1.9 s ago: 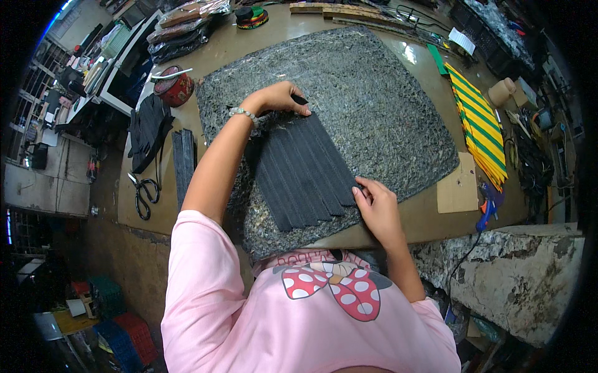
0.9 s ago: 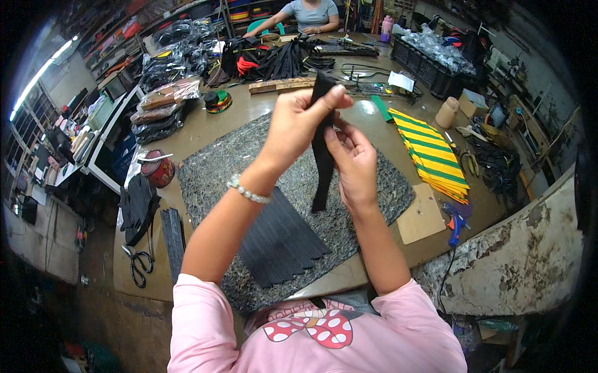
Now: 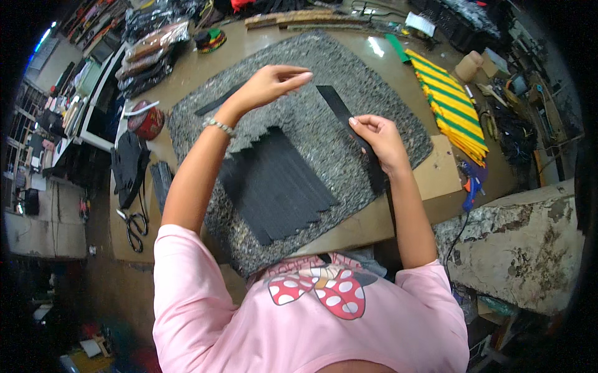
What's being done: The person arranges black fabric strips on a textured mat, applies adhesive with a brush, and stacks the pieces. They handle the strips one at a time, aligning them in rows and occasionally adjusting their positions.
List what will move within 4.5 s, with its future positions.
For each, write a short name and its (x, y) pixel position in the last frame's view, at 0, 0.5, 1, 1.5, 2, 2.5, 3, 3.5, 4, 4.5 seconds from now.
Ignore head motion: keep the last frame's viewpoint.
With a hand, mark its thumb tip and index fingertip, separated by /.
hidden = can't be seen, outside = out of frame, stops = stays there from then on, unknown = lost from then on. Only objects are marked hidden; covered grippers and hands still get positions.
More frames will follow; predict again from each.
black fabric strip: (353, 131) (315, 158) stops
black fabric strip: (217, 102) (217, 102) (225, 96) (221, 68) (210, 180) (319, 146) (325, 150) stops
left hand: (306, 84)/(303, 77) (287, 121)/(283, 119) (258, 86)/(255, 81) (235, 58)/(229, 54) (272, 70)/(276, 58) (285, 90)/(289, 92) (297, 114)/(299, 105) (293, 116)/(295, 107) (292, 116)/(295, 108) (249, 90)/(248, 82)
right hand: (350, 121)/(349, 126) (340, 182)/(340, 172) (337, 184)/(339, 175) (360, 165)/(367, 151) (297, 135)/(276, 124) (360, 150)/(336, 155) (354, 180)/(354, 168) (350, 183)/(351, 170) (349, 183)/(351, 172) (352, 181)/(356, 169)

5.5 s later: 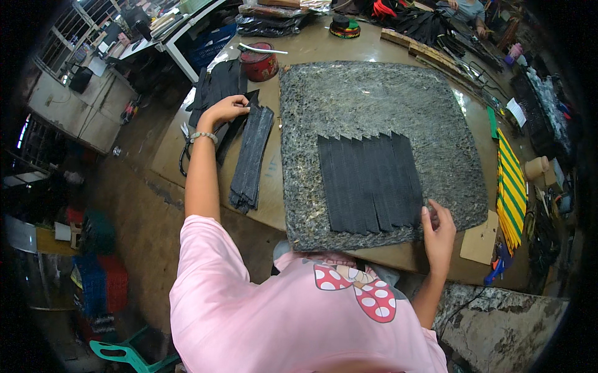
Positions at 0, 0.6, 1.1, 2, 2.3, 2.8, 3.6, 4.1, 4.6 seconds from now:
black fabric strip: (237, 108) (231, 116) (292, 18) (431, 177) (426, 180) (426, 181) (424, 175) stops
left hand: (249, 111)/(246, 110) (248, 108)/(244, 107) (277, 41)/(271, 23) (413, 134)/(404, 131) (406, 138)/(397, 133) (405, 138)/(397, 134) (261, 120)/(261, 113) (307, 183)/(309, 174) (302, 179)/(305, 173)
right hand: (426, 210)/(432, 201) (414, 215)/(421, 206) (460, 184)/(465, 175) (437, 210)/(438, 201) (430, 213)/(433, 204) (428, 215)/(431, 207) (452, 222)/(454, 215) stops

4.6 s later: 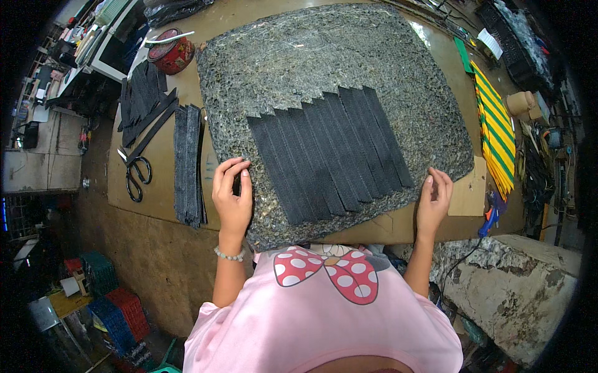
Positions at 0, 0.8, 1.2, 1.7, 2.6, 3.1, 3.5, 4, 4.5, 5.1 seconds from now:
red adhesive tin can: (172, 53) (171, 52) (172, 51) (281, 22) (298, 51) (291, 48) stops
round metal tin lid: (166, 44) (165, 44) (167, 42) (279, 14) (298, 31) (250, 10) (223, 47) (222, 61) (218, 65) (218, 65)
white toothbrush: (170, 39) (170, 39) (169, 36) (282, 3) (344, 20) (335, 20) (392, 36) (516, 329) (473, 329) (482, 322)
left hand: (244, 171)/(246, 164) (180, 56)/(139, 38) (185, 39)/(134, 44) (297, 27)/(228, 1) (309, 24)/(306, 16) (261, 10)/outside (198, 43)/(202, 36) (229, 58)/(211, 42) (231, 90)/(223, 76) (237, 95)/(232, 83)
right hand: (430, 178)/(431, 170) (430, 178)/(433, 168) (464, 163)/(467, 152) (288, 22)/(302, 8) (325, 24)/(328, 34) (310, 27)/(323, 35) (395, 39)/(377, 50) outside outside outside

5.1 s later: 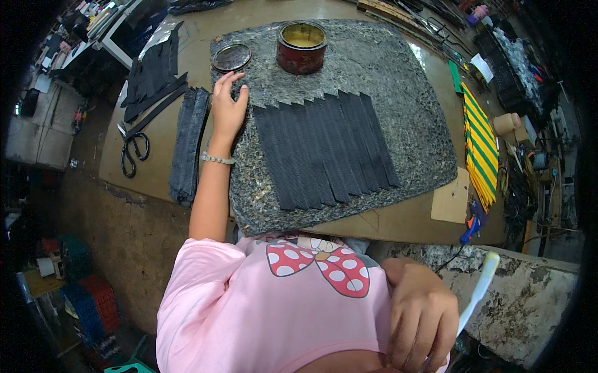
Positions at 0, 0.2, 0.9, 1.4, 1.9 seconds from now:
white toothbrush: (474, 300) (468, 288) (482, 90) (317, 38) (334, 35)
right hand: (453, 352)/(437, 366) (446, 351)/(426, 363) (479, 110)/(455, 110) (334, 38)/(328, 36) (343, 38)/(342, 41)

